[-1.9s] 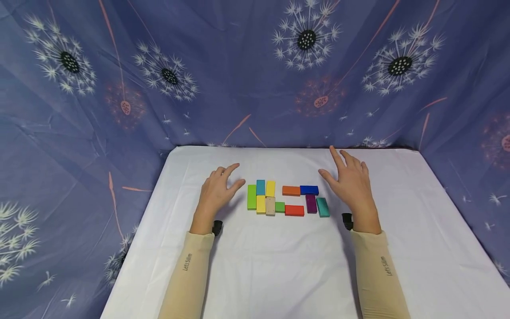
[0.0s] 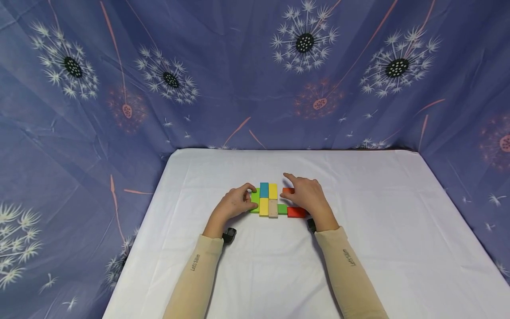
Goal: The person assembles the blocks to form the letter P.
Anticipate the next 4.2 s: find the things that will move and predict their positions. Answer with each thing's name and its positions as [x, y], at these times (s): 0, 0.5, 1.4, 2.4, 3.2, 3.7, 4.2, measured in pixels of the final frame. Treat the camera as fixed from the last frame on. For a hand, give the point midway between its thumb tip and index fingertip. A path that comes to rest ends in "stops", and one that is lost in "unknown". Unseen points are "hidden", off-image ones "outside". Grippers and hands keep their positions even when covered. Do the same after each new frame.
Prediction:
yellow block: [273, 191] [273, 191] [278, 191] [279, 185] [265, 177] [261, 179] [261, 182]
right hand: [283, 186] [281, 189] [281, 193] [281, 188] [268, 178] [262, 182] [263, 183]

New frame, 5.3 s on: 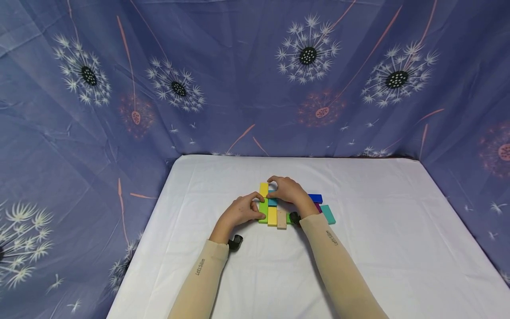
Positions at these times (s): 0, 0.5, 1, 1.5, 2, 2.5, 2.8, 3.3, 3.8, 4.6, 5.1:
light blue block: [273, 201] [273, 201] [273, 201] [273, 201] [274, 197] [277, 191] [276, 183] [271, 175] [268, 173] [266, 174] [266, 176]
right hand: [267, 190] [274, 191] [276, 197] [275, 200] [277, 199] [280, 191] [280, 184] [275, 175] [272, 172] [269, 174] [269, 176]

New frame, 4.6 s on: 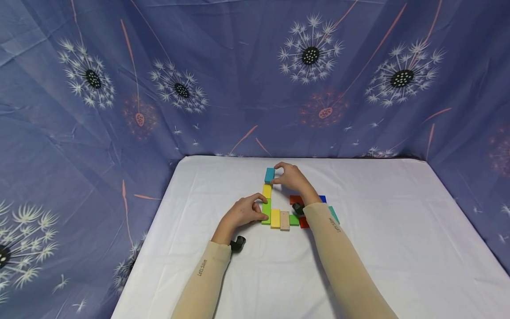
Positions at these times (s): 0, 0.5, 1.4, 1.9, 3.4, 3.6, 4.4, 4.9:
yellow block: [275, 218] [275, 218] [275, 218] [275, 218] [275, 218] [275, 218] [273, 221] [268, 226]
right hand: [272, 175] [272, 177] [271, 178] [274, 173] [277, 219] [277, 221] [275, 223] [270, 230]

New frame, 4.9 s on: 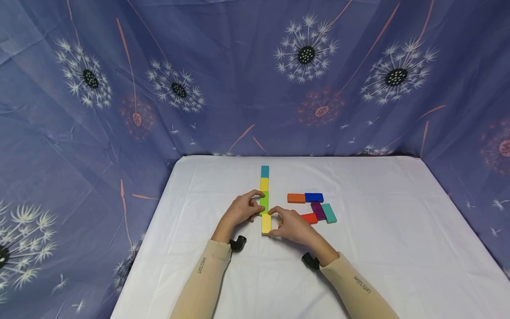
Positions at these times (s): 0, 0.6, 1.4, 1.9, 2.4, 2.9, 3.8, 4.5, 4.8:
plain wooden block: [282, 217] [282, 217] [282, 217] [282, 217] [282, 217] [281, 217] [264, 238] stops
right hand: [268, 227] [267, 228] [268, 225] [282, 222] [286, 221] [283, 219] [268, 243] [267, 246] [267, 247]

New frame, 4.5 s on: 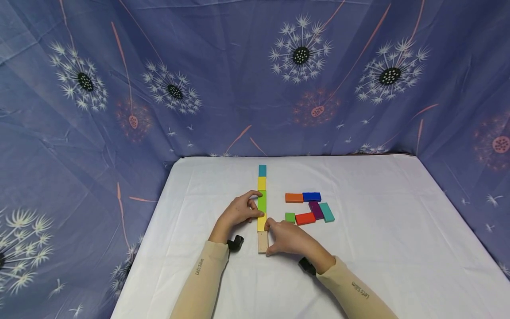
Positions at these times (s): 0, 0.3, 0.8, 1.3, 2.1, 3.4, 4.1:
right hand: [266, 247] [265, 247] [266, 234] [275, 208] [294, 195] [301, 198] [301, 200]

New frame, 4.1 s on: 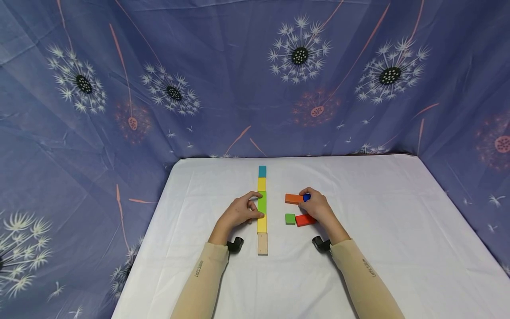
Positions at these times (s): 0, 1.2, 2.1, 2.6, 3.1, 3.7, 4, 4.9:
orange block: [294, 198] [292, 197] [290, 187] [289, 182] [288, 178] [286, 177] [284, 175] [280, 171]
right hand: [301, 201] [299, 199] [297, 189] [295, 183] [295, 180] [291, 177] [290, 176] [285, 172]

